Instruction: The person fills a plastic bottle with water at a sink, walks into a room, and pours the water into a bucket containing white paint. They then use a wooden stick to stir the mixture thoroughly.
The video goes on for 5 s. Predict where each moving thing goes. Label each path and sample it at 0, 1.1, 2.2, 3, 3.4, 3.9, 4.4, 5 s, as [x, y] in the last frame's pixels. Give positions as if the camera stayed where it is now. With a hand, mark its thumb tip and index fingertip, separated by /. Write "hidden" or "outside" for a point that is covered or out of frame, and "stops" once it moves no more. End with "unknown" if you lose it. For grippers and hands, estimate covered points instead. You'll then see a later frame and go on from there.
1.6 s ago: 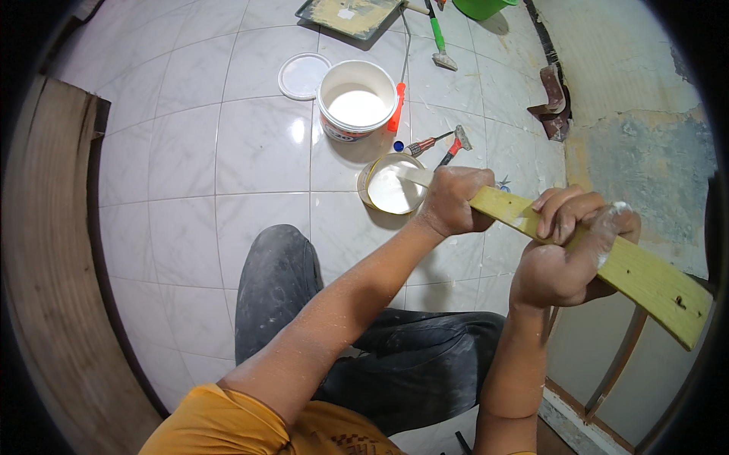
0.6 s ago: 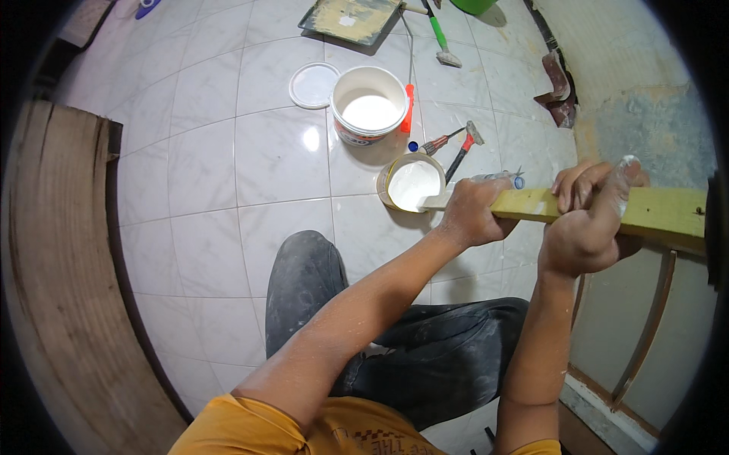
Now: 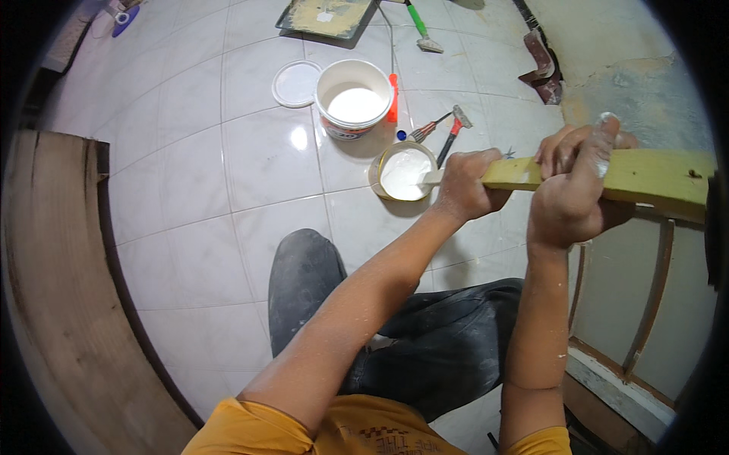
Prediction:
long yellow wooden stick: [516, 174] [503, 169] [499, 168] [505, 190] [502, 165] [502, 182] [519, 197] [542, 199]
left hand: [514, 181]/[494, 172] [490, 174]/[468, 168] [504, 176]/[483, 169] [495, 196]/[479, 181] [498, 165]/[481, 158] [491, 181]/[473, 169] [507, 200]/[490, 187] [525, 196]/[511, 185]
right hand: [601, 117]/[584, 148] [590, 106]/[589, 143] [564, 92]/[571, 129] [574, 121]/[574, 154] [566, 108]/[571, 146] [584, 128]/[593, 164] [593, 143]/[598, 174] [686, 201]/[659, 229]

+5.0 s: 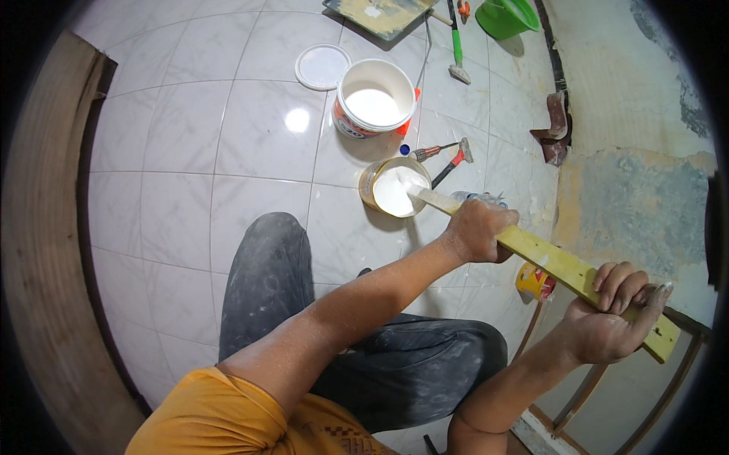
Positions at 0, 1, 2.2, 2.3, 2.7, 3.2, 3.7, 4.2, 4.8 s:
long yellow wooden stick: [533, 250] [525, 267] [530, 250] [533, 250] [525, 254] [530, 256] [535, 249] [535, 229] [532, 229]
left hand: [513, 243]/[503, 228] [496, 251]/[487, 240] [499, 214]/[481, 217] [504, 221]/[487, 223] [482, 228]/[469, 221] [490, 247]/[482, 230] [499, 237]/[488, 222] [503, 221]/[487, 208] [496, 218]/[482, 205]
right hand: [666, 287]/[636, 304] [667, 303]/[626, 321] [659, 293]/[627, 300] [664, 286]/[634, 289] [664, 289]/[635, 295] [673, 263]/[635, 285] [677, 256]/[630, 284] [672, 253]/[631, 271] [667, 256]/[636, 274]

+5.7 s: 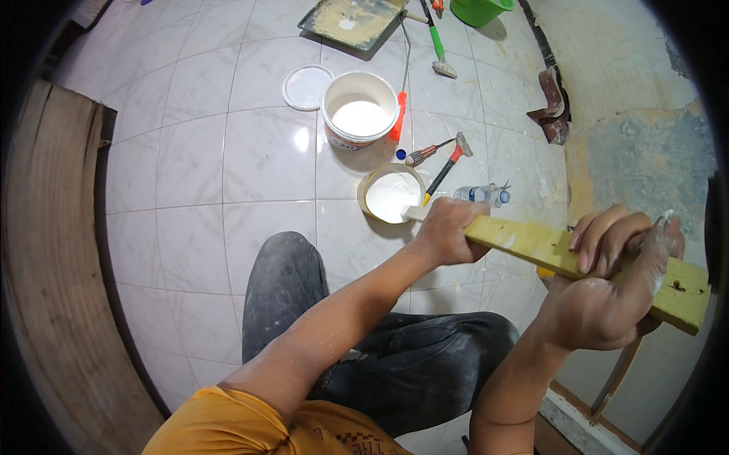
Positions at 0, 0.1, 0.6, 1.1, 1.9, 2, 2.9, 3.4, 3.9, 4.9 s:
long yellow wooden stick: [522, 240] [516, 245] [527, 247] [531, 240] [542, 226] [540, 222] [522, 186] [514, 180] [509, 177] [506, 169]
left hand: [491, 235]/[474, 227] [477, 242]/[460, 232] [495, 240]/[481, 233] [502, 226]/[487, 220] [513, 228]/[507, 212] [514, 224]/[508, 208] [456, 208]/[451, 157] [304, 219]/[295, 188] [304, 216]/[299, 186] [313, 107]/[308, 102]
right hand: [665, 231]/[622, 233] [669, 236]/[619, 255] [669, 239]/[630, 262] [667, 250]/[634, 261] [685, 240]/[672, 236] [685, 239]/[673, 225] [574, 173]/[571, 160] [566, 164]/[557, 149] [571, 161]/[549, 136] [369, 130]/[380, 127]

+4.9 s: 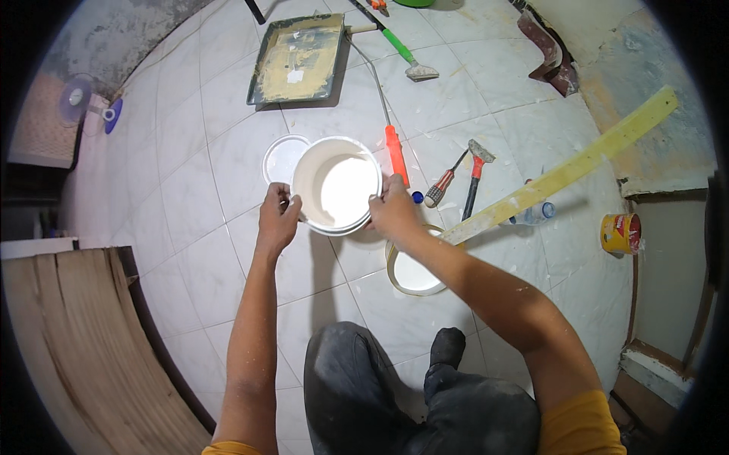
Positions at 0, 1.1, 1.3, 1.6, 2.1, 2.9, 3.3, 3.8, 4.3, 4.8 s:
white paint bucket with orange label: [337, 185] [419, 342] [422, 336] [423, 335] [427, 335] [428, 336] [428, 336] [423, 348] [357, 331] [327, 229]
left hand: [297, 195]/[291, 190] [375, 341]/[385, 326] [371, 331]/[386, 321] [371, 333]/[388, 327] [367, 331]/[388, 330] [370, 331]/[390, 334] [372, 335]/[389, 333] [369, 336]/[375, 321] [312, 294]/[303, 261] [297, 217]/[308, 202]
right hand: [367, 196]/[379, 183] [469, 347]/[459, 338] [471, 334]/[459, 325] [471, 326]/[461, 318] [479, 316]/[463, 315] [481, 314]/[464, 315] [481, 321]/[464, 315] [470, 358]/[459, 331] [411, 359]/[408, 341] [371, 231]/[363, 216]

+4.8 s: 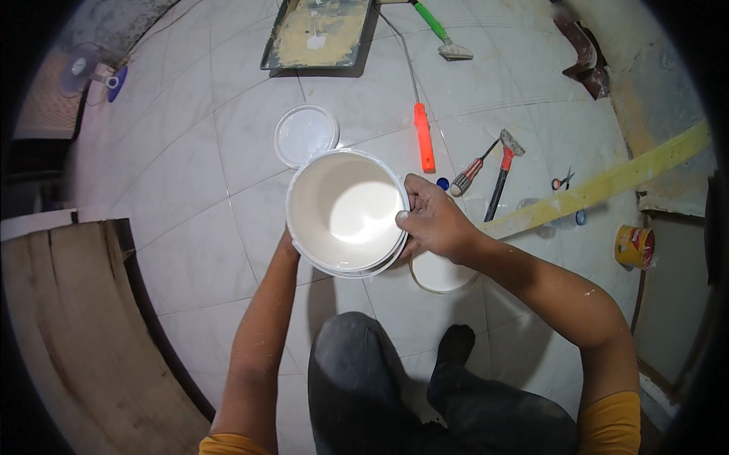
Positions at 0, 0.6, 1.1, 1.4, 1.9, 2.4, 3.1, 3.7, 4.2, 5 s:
long yellow wooden stick: [583, 196] [583, 196] [583, 196] [614, 195] [604, 314] [591, 328] [600, 318] [591, 313] [593, 317] [595, 322]
white paint bucket with orange label: [346, 213] [357, 191] stops
left hand: [310, 195]/[322, 178] [299, 199]/[314, 190] [334, 319]/[350, 306] [400, 323]/[393, 295] [608, 314]/[596, 297] [585, 325]/[564, 322] [590, 321]/[569, 310] [595, 317]/[574, 306] [578, 327]/[562, 311] [580, 333]/[567, 315]
right hand: [398, 219]/[389, 201] [402, 196]/[402, 186] [679, 168]/[683, 170] unknown

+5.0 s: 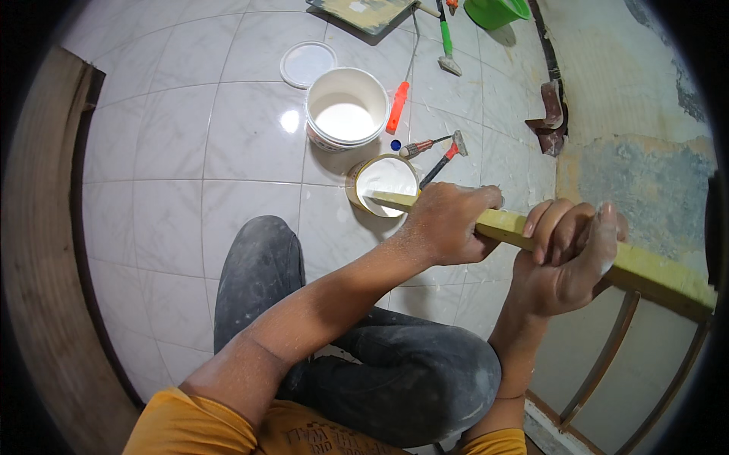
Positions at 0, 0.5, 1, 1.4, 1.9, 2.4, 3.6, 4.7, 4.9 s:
long yellow wooden stick: [509, 227] [501, 215] [491, 233] [512, 239] [509, 248] [500, 237] [510, 254] [510, 251] [505, 243]
left hand: [497, 233]/[489, 211] [505, 228]/[493, 205] [500, 230]/[478, 213] [509, 221]/[490, 213] [493, 223]/[473, 218] [494, 211]/[476, 208] [502, 237]/[485, 229] [493, 239]/[480, 227] [485, 229]/[469, 218]
right hand: [609, 210]/[589, 229] [592, 207]/[567, 229] [603, 300]/[579, 267] [652, 390]/[628, 313] [686, 339]/[637, 320] [648, 250]/[603, 300] [667, 260]/[623, 310] [680, 247]/[636, 289] [691, 255]/[637, 287]

